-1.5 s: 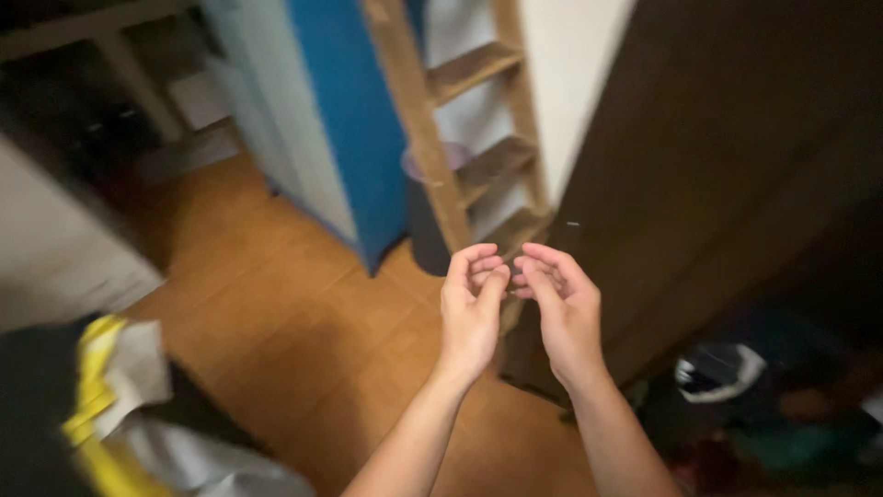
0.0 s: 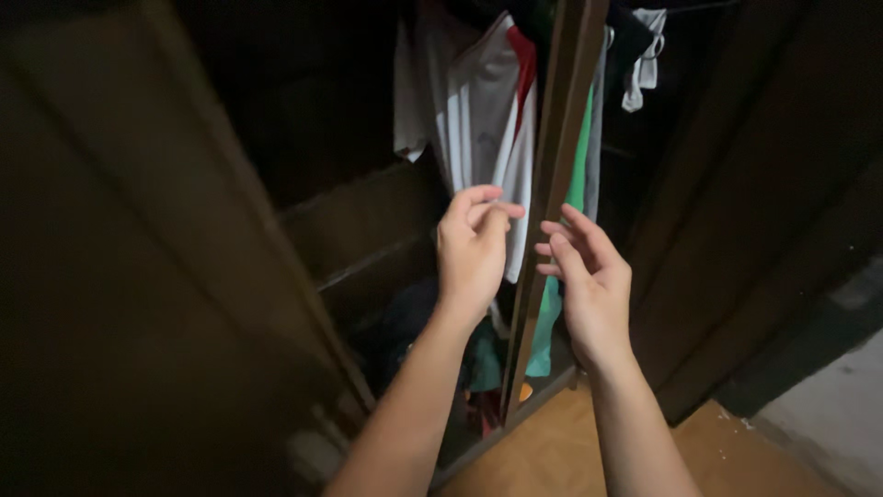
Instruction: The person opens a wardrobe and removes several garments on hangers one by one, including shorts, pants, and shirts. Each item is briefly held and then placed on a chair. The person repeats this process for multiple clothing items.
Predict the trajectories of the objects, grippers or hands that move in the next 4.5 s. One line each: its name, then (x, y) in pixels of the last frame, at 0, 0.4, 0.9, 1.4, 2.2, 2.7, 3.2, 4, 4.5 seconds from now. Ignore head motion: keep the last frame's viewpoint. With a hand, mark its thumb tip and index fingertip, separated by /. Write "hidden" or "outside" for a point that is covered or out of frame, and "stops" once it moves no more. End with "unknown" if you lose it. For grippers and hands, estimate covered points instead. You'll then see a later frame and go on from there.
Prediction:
white T-shirt with red trim on a wire hanger: (476, 131) (476, 131) (524, 103) (527, 92) (527, 104) (489, 205) (480, 320) outside hidden
left hand: (498, 208)/(499, 191) (512, 52)/(502, 51) outside outside (523, 42)/(524, 23) (478, 200)/(480, 183) (425, 412)/(429, 402) outside unknown
right hand: (559, 238)/(563, 208) (566, 170)/(563, 141) (579, 112)/(569, 85) (570, 109)/(556, 88) (558, 127)/(545, 104) (516, 156)/(504, 136) (471, 210)/(474, 147) outside unknown

